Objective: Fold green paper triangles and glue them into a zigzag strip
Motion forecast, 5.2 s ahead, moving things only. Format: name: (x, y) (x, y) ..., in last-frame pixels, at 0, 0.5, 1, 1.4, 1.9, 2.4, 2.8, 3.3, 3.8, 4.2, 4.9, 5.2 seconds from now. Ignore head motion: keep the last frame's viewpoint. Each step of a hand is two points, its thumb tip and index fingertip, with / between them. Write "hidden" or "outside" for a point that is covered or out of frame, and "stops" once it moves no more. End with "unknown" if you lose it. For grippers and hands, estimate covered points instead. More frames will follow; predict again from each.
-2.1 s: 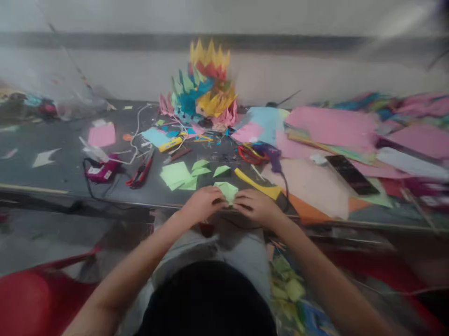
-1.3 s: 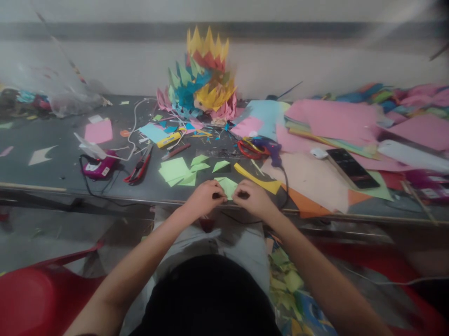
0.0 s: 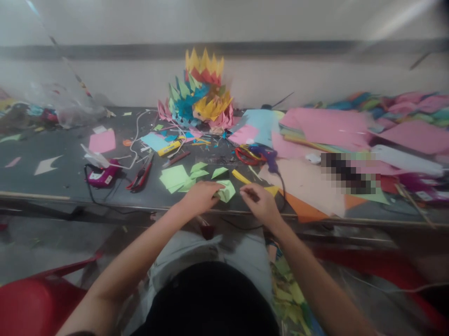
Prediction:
light green folded paper: (226, 190) (224, 202) (227, 205) (229, 205) (229, 206) (229, 206) (231, 207) (229, 205) stops
left hand: (217, 197)/(225, 189) (222, 193)/(225, 186) (218, 198)/(220, 198) (218, 195)/(221, 196) (221, 196)/(221, 198) (218, 200)/(220, 199) (218, 204)/(220, 198) (219, 202)/(219, 192) (221, 197)/(218, 201) (218, 201)/(220, 199) (216, 199)/(215, 203) (220, 206)/(218, 205)
right hand: (242, 193)/(240, 193) (228, 195)/(224, 192) (231, 194)/(229, 195) (233, 193)/(228, 196) (235, 197)/(229, 198) (234, 196)/(227, 197) (239, 195)/(231, 195) (231, 195)/(229, 194) (228, 198)/(224, 198) (233, 196)/(232, 198) (229, 200)/(221, 195) (230, 199)/(221, 193)

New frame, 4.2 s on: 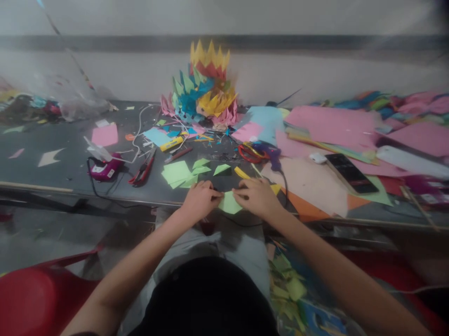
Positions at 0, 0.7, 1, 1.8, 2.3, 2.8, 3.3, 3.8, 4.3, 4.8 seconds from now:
light green folded paper: (230, 203) (228, 203) (228, 203) (226, 193) (224, 190) (228, 192) (223, 186) (227, 188) stops
left hand: (220, 198)/(221, 196) (218, 195)/(216, 199) (221, 202)/(219, 202) (221, 193)/(220, 192) (219, 203)/(217, 194) (222, 193)/(223, 193) (227, 203)/(229, 201) (234, 217)/(234, 199) stops
right hand: (234, 193)/(233, 195) (230, 197)/(223, 191) (231, 195)/(222, 190) (227, 186)/(220, 181) (227, 184)/(220, 180) (228, 185)/(221, 182) (227, 185)/(219, 180) (241, 195)/(234, 192) (234, 190)/(231, 191) (235, 192)/(230, 192)

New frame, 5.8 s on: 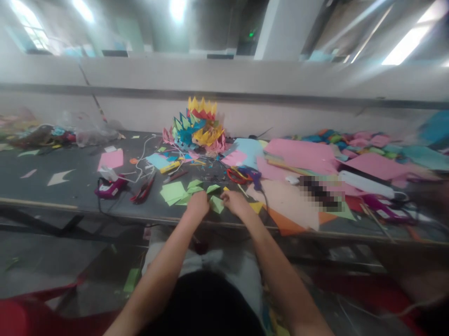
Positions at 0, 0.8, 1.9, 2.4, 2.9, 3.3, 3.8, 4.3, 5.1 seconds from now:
light green folded paper: (217, 203) (216, 209) (214, 212) (214, 211) (213, 213) (214, 213) (215, 213) (212, 212) (211, 212)
left hand: (208, 205)/(207, 202) (212, 204)/(208, 203) (202, 212)/(209, 212) (203, 213)/(212, 215) (204, 216)/(211, 217) (203, 225)/(213, 215) (209, 215)/(212, 213) (207, 210)/(209, 212) (208, 208)/(207, 209)
right hand: (223, 204)/(221, 200) (219, 212)/(218, 203) (225, 211)/(217, 212) (222, 215)/(215, 214) (221, 217)/(213, 217) (223, 216)/(213, 214) (220, 214)/(217, 210) (216, 211)/(217, 213) (212, 208)/(215, 212)

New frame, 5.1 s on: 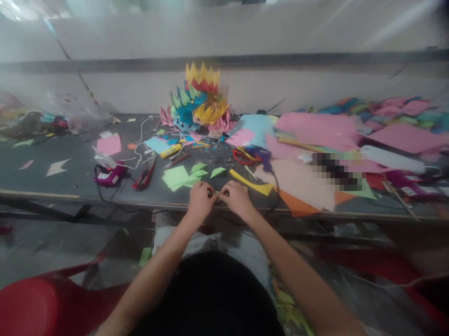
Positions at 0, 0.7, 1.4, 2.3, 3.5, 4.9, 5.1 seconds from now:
light green folded paper: (217, 196) (220, 196) (221, 194) (233, 177) (234, 173) stops
light green paper square: (176, 177) (176, 177) (176, 177) (176, 176) (218, 190) (218, 193) (222, 193)
left hand: (214, 192)/(213, 193) (216, 205)/(219, 193) (217, 195)/(220, 187) (176, 181)/(170, 167) (210, 188)/(212, 187) (206, 194)/(212, 193) (215, 196)/(211, 195)
right hand: (218, 192)/(222, 196) (227, 191)/(224, 189) (227, 200)/(226, 190) (242, 179)/(243, 170) (228, 187)/(225, 189) (229, 192)/(220, 192) (228, 194)/(222, 193)

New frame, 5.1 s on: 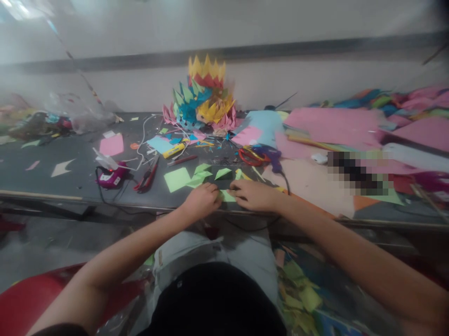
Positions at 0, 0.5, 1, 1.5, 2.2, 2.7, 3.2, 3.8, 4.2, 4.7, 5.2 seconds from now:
light green paper square: (227, 196) (226, 196) (230, 196) (229, 194) (224, 194) (222, 199) (221, 200) (220, 203) (221, 202) (224, 203) (220, 202)
left hand: (219, 199)/(215, 198) (217, 200)/(221, 195) (221, 200)/(224, 193) (230, 197)/(229, 189) (218, 189)/(217, 193) (213, 191)/(212, 192) (215, 198)/(217, 194) (214, 200)/(217, 197) (214, 200)/(216, 198) (219, 203)/(222, 194) (218, 215)/(222, 195)
right hand: (233, 197)/(227, 196) (230, 195)/(225, 191) (232, 196)/(228, 192) (248, 189)/(244, 189) (234, 187)/(236, 188) (230, 191)/(228, 190) (228, 197)/(220, 196) (226, 198)/(218, 198) (225, 199)/(218, 199) (232, 206)/(228, 209) (226, 196)/(219, 188)

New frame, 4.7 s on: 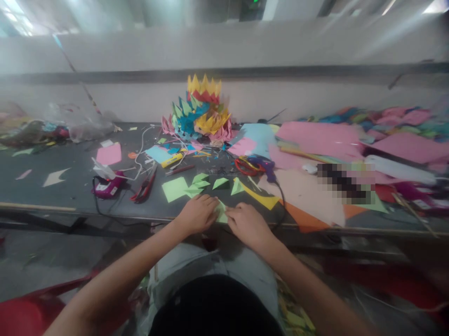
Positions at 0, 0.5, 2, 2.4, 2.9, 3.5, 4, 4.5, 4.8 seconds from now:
light green paper square: (221, 212) (217, 211) (221, 203) (220, 201) (220, 201) (218, 201) (221, 203) (223, 206) (223, 208)
left hand: (216, 212)/(219, 203) (216, 224)/(219, 204) (214, 206)/(218, 197) (214, 205)/(219, 204) (216, 210)/(219, 205) (212, 219)/(221, 212) (214, 220)/(220, 215) (216, 210)/(217, 207) (216, 208)/(221, 208)
right hand: (229, 216)/(225, 219) (223, 205)/(216, 197) (226, 211)/(225, 212) (224, 204)/(225, 208) (225, 205)/(226, 208) (225, 204)/(226, 208) (229, 206)/(231, 204) (233, 225)/(227, 211) (230, 224)/(224, 209)

